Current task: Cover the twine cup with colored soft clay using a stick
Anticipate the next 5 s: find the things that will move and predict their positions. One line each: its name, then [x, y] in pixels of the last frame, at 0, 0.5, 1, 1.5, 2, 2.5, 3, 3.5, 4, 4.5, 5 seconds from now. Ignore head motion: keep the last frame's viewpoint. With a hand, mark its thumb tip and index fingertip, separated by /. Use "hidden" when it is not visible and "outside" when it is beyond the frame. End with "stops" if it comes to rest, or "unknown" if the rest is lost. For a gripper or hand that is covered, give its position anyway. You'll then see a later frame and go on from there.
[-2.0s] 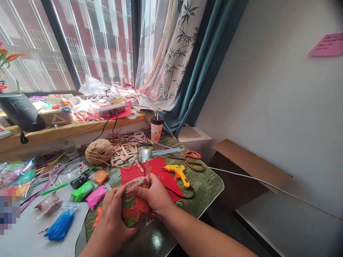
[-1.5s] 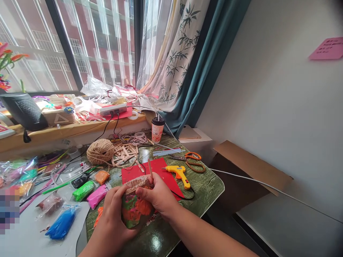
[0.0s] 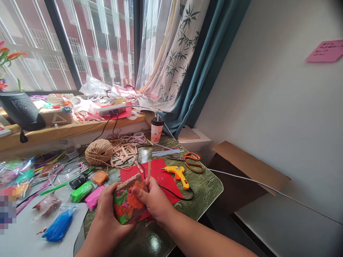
wooden craft stick: [149, 171] [154, 170] [155, 174] stops
left hand: [132, 210]/[120, 184] [135, 209]/[115, 182] [127, 201]/[116, 178] [128, 204]/[115, 182] [129, 203]/[114, 183] [131, 201]/[116, 182] [132, 203]/[117, 184] [132, 205]/[116, 185] [138, 210]/[121, 185] [134, 205]/[119, 184] [135, 204]/[120, 184]
right hand: [134, 187]/[142, 185] [135, 197]/[142, 183] [133, 203]/[146, 188] [136, 192]/[145, 187] [141, 186]/[144, 189] [148, 179]/[143, 181] [138, 188]/[146, 188] [141, 180]/[146, 187] [149, 176]/[145, 179] [142, 181]/[148, 188] [144, 178]/[144, 184]

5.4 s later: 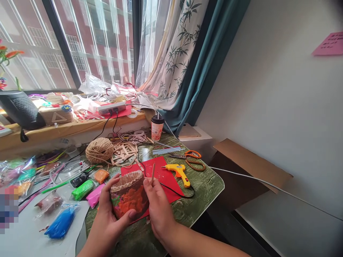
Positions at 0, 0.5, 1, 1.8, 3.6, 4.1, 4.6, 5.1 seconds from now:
clay-covered twine cup: [130, 197] [129, 197] [131, 197] [131, 201] [133, 201] [137, 200] [141, 188] [145, 189]
wooden craft stick: [153, 173] [153, 176] [155, 172] [154, 171] [156, 176] [157, 174] [164, 175] [177, 174]
bag of bright orange clay: [97, 214] [97, 214] [97, 214] [97, 214] [97, 214] [97, 214] [109, 214] [107, 198]
left hand: [134, 204]/[119, 180] [134, 207]/[118, 184] [137, 206]/[120, 182] [133, 212]/[121, 178] [126, 199]/[122, 178] [119, 196]/[120, 174] [116, 219]/[120, 198] [113, 198]/[115, 184]
right hand: [146, 178]/[144, 183] [145, 179]/[144, 187] [150, 174]/[144, 180] [137, 190]/[145, 186] [140, 188]/[147, 189] [147, 186]/[151, 186] [147, 202]/[159, 182] [175, 179]/[171, 188]

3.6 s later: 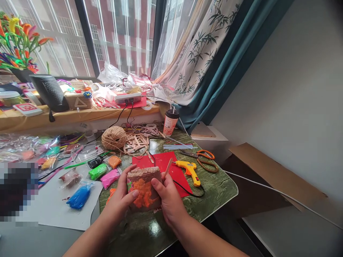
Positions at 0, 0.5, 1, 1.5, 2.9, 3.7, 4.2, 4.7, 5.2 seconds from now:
clay-covered twine cup: [145, 188] [148, 188] [152, 178] [156, 180] [156, 180] [156, 180] [156, 180] [150, 181] [150, 181]
wooden craft stick: [168, 168] [169, 167] [175, 169] [189, 170] [151, 200] [160, 195] [180, 173] [169, 175] [168, 172]
bag of bright orange clay: [111, 193] [111, 193] [120, 196] [121, 182] [134, 199] [133, 195] [125, 187] [113, 187] [113, 187]
left hand: [138, 186]/[134, 166] [132, 182]/[132, 161] [126, 202]/[130, 184] [126, 183]/[128, 171] [141, 207]/[144, 186] [139, 200]/[138, 183] [133, 185]/[132, 170] [146, 195]/[139, 169] [142, 196]/[136, 166]
right hand: [152, 178]/[157, 180] [159, 177]/[161, 178] [157, 192]/[169, 175] [187, 175]/[181, 183] [158, 201]/[152, 208] [165, 200]/[161, 207] [183, 176]/[181, 180] [174, 177]/[169, 180] [173, 176]/[170, 177]

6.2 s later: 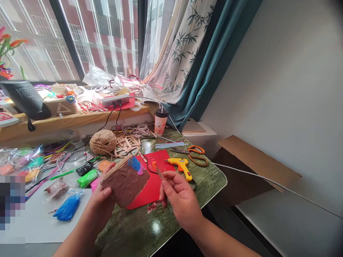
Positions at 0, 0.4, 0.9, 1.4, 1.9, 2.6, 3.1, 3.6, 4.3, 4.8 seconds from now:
clay-covered twine cup: [125, 182] [127, 185] [126, 189] [121, 184] [122, 183] [135, 188] stops
wooden craft stick: [160, 174] [143, 177] [137, 179] [134, 175] [150, 174] [166, 170] [170, 173] [175, 172] [141, 197] [143, 195]
bag of pink clay: [96, 184] [96, 184] [96, 184] [96, 184] [96, 184] [100, 184] [101, 184] [118, 195] [121, 201] [125, 200]
left hand: [110, 184]/[115, 164] [116, 178]/[125, 168] [120, 179]/[125, 172] [115, 176]/[113, 165] [121, 179]/[109, 165] [106, 173]/[113, 170] [109, 185]/[108, 182] [127, 196]/[127, 181] [128, 203]/[128, 187] [131, 204]/[132, 185]
right hand: [163, 179]/[159, 178] [156, 189]/[143, 174] [149, 191]/[135, 174] [142, 189]/[132, 173] [159, 174]/[152, 169] [170, 175]/[168, 177] [169, 178]/[169, 179] [168, 176]/[168, 180] [146, 203]/[139, 216] [146, 199]/[140, 211]

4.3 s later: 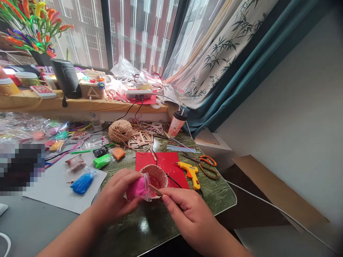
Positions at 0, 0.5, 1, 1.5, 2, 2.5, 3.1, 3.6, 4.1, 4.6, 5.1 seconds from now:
clay-covered twine cup: [154, 179] [154, 179] [154, 179] [154, 179] [154, 179] [154, 179] [155, 183] [146, 173] [143, 173] [145, 175] [144, 172]
wooden craft stick: [156, 190] [156, 188] [153, 188] [151, 196] [155, 199] [172, 183] [175, 183] [164, 172] [154, 177] [154, 175] [178, 158]
bag of pink clay: [139, 188] [141, 188] [142, 189] [145, 191] [147, 194] [125, 163] [118, 166] stops
left hand: [140, 192]/[143, 177] [142, 194]/[147, 176] [144, 195]/[152, 177] [146, 196]/[153, 181] [146, 205]/[154, 180] [127, 165]/[126, 152] [142, 201]/[142, 163] [131, 166]/[136, 162] [136, 167]/[136, 158] [131, 167]/[137, 163] [131, 165]/[132, 158]
right hand: [161, 196]/[151, 206] [160, 193]/[151, 202] [163, 196]/[151, 194] [158, 199]/[152, 208] [158, 200]/[156, 203] [177, 189]/[171, 191] [177, 184]/[175, 182] [171, 183]/[165, 168] [165, 189]/[153, 171] [172, 185]/[153, 174] [179, 165]/[180, 171]

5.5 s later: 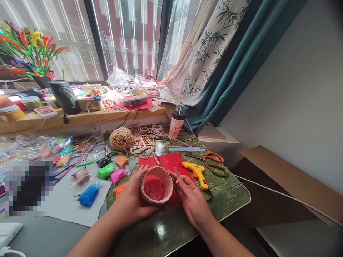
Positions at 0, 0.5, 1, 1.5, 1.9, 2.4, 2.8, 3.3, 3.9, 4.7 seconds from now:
clay-covered twine cup: [156, 186] [156, 184] [156, 184] [156, 184] [156, 184] [156, 184] [156, 184] [156, 184] [156, 184] [142, 178]
wooden craft stick: [177, 174] [178, 177] [182, 176] [161, 190] [155, 190] [152, 202] [151, 208] [152, 211] [183, 172] [160, 179]
bag of green clay: [106, 171] [109, 169] [119, 175] [135, 185] [138, 194] [138, 197] [139, 202] [137, 205] [115, 169] [109, 172]
left hand: [156, 209]/[148, 169] [110, 170]/[108, 163] unknown
right hand: [179, 179]/[176, 180] [180, 182]/[177, 188] [185, 181]/[179, 180] [167, 196]/[159, 195] [164, 198]/[155, 196] [157, 206]/[151, 216] [152, 208]/[152, 217] [154, 209]/[156, 215] [186, 175]/[183, 178] [171, 192]/[163, 177]

